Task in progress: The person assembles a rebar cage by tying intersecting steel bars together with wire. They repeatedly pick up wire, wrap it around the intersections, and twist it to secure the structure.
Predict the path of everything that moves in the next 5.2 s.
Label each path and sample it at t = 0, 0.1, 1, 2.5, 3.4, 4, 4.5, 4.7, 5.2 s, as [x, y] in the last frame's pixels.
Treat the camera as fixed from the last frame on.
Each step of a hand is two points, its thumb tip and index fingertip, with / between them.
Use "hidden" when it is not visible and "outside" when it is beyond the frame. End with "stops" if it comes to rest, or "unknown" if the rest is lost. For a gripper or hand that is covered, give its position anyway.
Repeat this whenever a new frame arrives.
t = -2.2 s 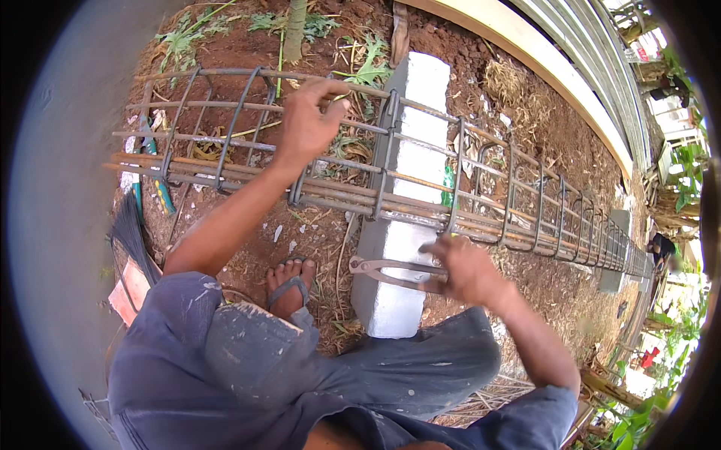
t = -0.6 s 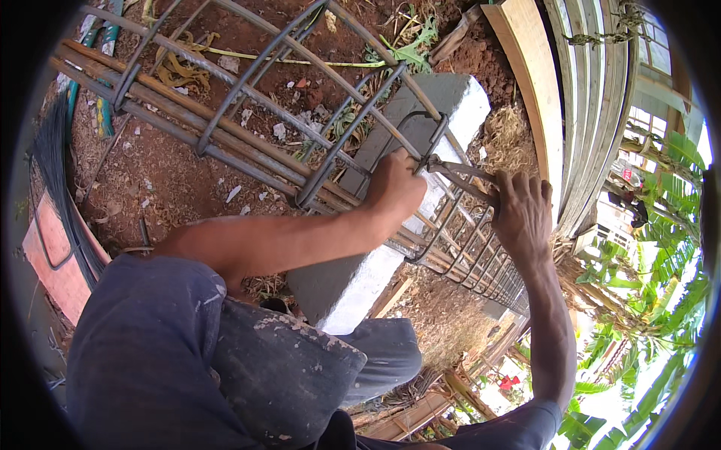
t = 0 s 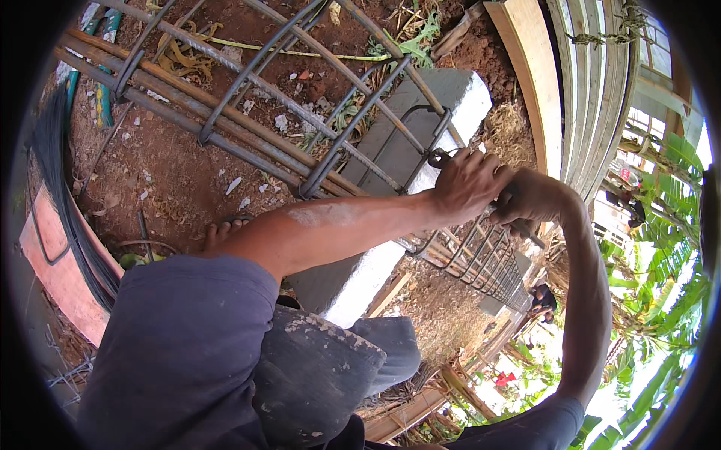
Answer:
rusty steel pincers: [479, 189] [476, 187] [452, 193] [455, 173] [435, 296] [425, 292] [399, 285] [370, 332] [356, 370]
left hand: [481, 192]/[496, 169] [482, 188]/[491, 164] [471, 224]/[476, 214] [477, 204]/[480, 193] [350, 193]/[361, 152] [308, 199]/[330, 142] [262, 149]/[281, 100] [295, 179]/[305, 134] [383, 326]/[372, 308]
right hand: [496, 217]/[497, 209] [502, 205]/[504, 189] [456, 252]/[461, 250] [494, 223]/[501, 215] [418, 305]/[417, 272] [380, 283]/[368, 267] [359, 285]/[344, 272] [343, 307]/[333, 302] [327, 351]/[322, 348]

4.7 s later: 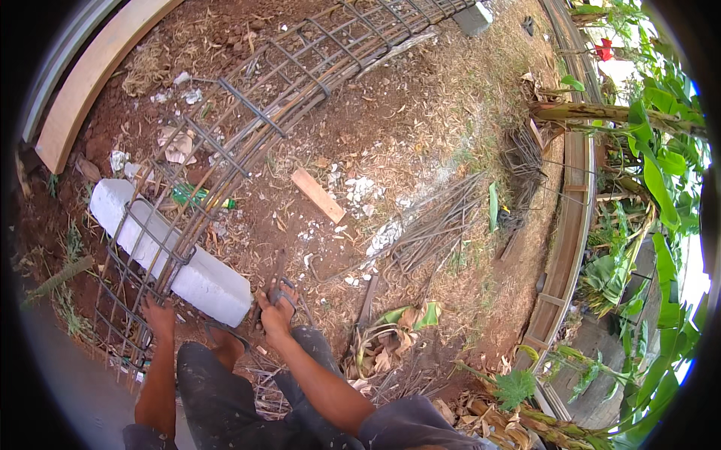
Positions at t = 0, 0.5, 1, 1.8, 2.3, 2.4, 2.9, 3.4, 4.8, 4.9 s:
rusty steel pincers: [268, 301] [326, 313] [398, 251] [387, 30] [383, 15] stops
left hand: [168, 301]/[147, 292] [248, 304]/[240, 296] [280, 277]/[273, 274] [276, 37]/[270, 41] [308, 3]/[296, 4] [306, 5]/[293, 2] outside outside outside outside
right hand: [260, 294]/[254, 298] [324, 305]/[313, 311] [391, 262]/[388, 265] [396, 57]/[405, 47] [389, 41]/[392, 28] [390, 38]/[392, 28] outside [354, 6]/outside [547, 90]/[552, 97] [570, 95]/[574, 103]

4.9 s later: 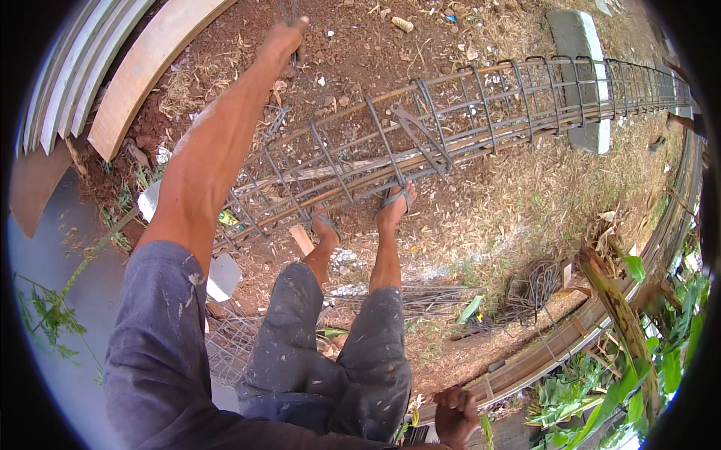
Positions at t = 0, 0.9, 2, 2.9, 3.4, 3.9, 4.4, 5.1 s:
right hand: [463, 396]/[451, 404] outside unknown

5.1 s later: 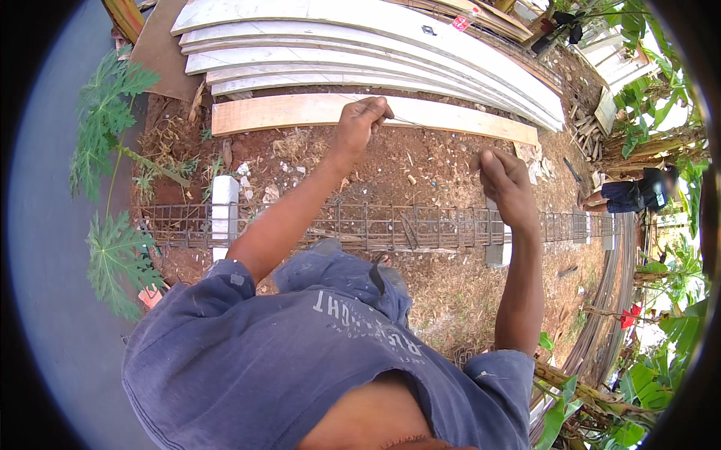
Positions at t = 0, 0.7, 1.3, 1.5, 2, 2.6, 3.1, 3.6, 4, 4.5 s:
thin tie wire strands: [389, 116] [355, 129] [326, 117] [327, 116] [316, 115] [342, 113] [344, 116] [334, 115] [319, 212] [348, 239]
left hand: [388, 104]/[395, 121] [374, 153]/[370, 165] [338, 124]/[335, 133] [339, 118]/[336, 127] [323, 106]/[316, 118] [345, 104]/[337, 115] [346, 111]/[340, 118] [339, 112]/[331, 118] [323, 214]/[316, 214] [354, 245]/[348, 240]
right hand: [476, 158]/[473, 176] [438, 248]/[438, 246] [438, 262]/[436, 258] [478, 240]/[472, 240] [451, 275]/[443, 270] [447, 290]/[449, 292] [460, 296]/[463, 293] [438, 308]/[436, 304] [469, 311]/[472, 304] [552, 273]/[554, 272]

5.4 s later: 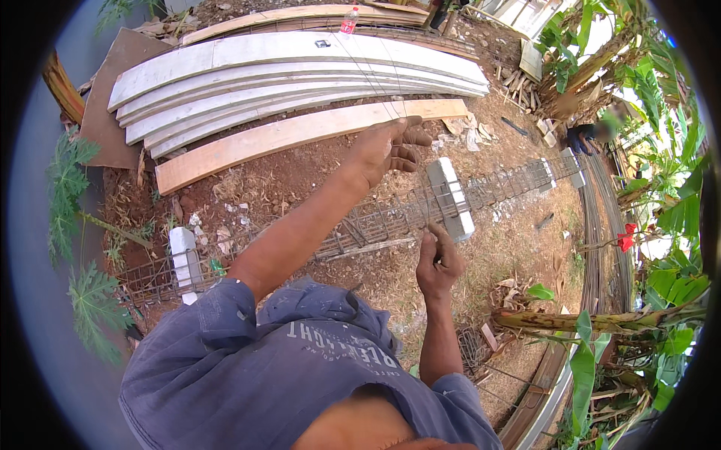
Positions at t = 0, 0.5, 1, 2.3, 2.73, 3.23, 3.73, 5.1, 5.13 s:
thin tie wire strands: [400, 112] [386, 141] [330, 116] [289, 122] [283, 127] [286, 123] [280, 139] [268, 138] [266, 145]
left hand: [406, 119]/[417, 124] [386, 143]/[394, 139] [339, 114]/[344, 119] [305, 123]/[307, 126] [294, 123]/[292, 125] [289, 120]/[288, 120] [280, 136]/[281, 133] [259, 137]/[265, 135] [260, 143]/[266, 141]
right hand: [426, 235]/[429, 225] [430, 229]/[425, 225] [429, 273]/[411, 264] [436, 267]/[430, 264] [436, 273]/[436, 269] [446, 282]/[441, 285] [445, 288]/[442, 292] [421, 282]/[425, 281] [424, 278]/[428, 277]

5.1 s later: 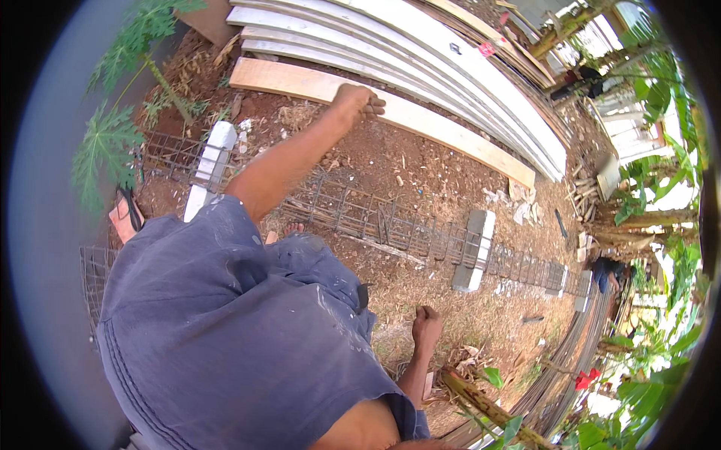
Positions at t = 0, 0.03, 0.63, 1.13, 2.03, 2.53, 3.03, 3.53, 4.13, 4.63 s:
rusty steel pincers: [384, 223] [384, 223] [384, 223] [384, 223] [384, 223] [384, 223] [388, 231] [312, 244] [244, 201] [184, 197]
thin tie wire strands: [375, 101] [369, 106] [300, 191] [302, 171] [253, 161] [267, 234] [275, 239] [251, 255] [187, 250] [177, 203]
left hand: [368, 95]/[374, 97] [365, 101]/[371, 102] [286, 186]/[296, 184] [303, 167]/[306, 174] [252, 154]/[260, 152] [271, 230]/[273, 234] [277, 234]/[279, 240] [252, 248]/[256, 253] [189, 244]/[192, 251] [178, 202]/[180, 206]
right hand: [419, 309]/[421, 310] [423, 307]/[426, 308] [513, 244]/[503, 243] [442, 136]/[443, 124] [267, 292]/[265, 309] [358, 252]/[369, 252] [387, 245]/[396, 241] [308, 260]/[319, 262] [241, 211]/[257, 212] [198, 207]/[204, 213]

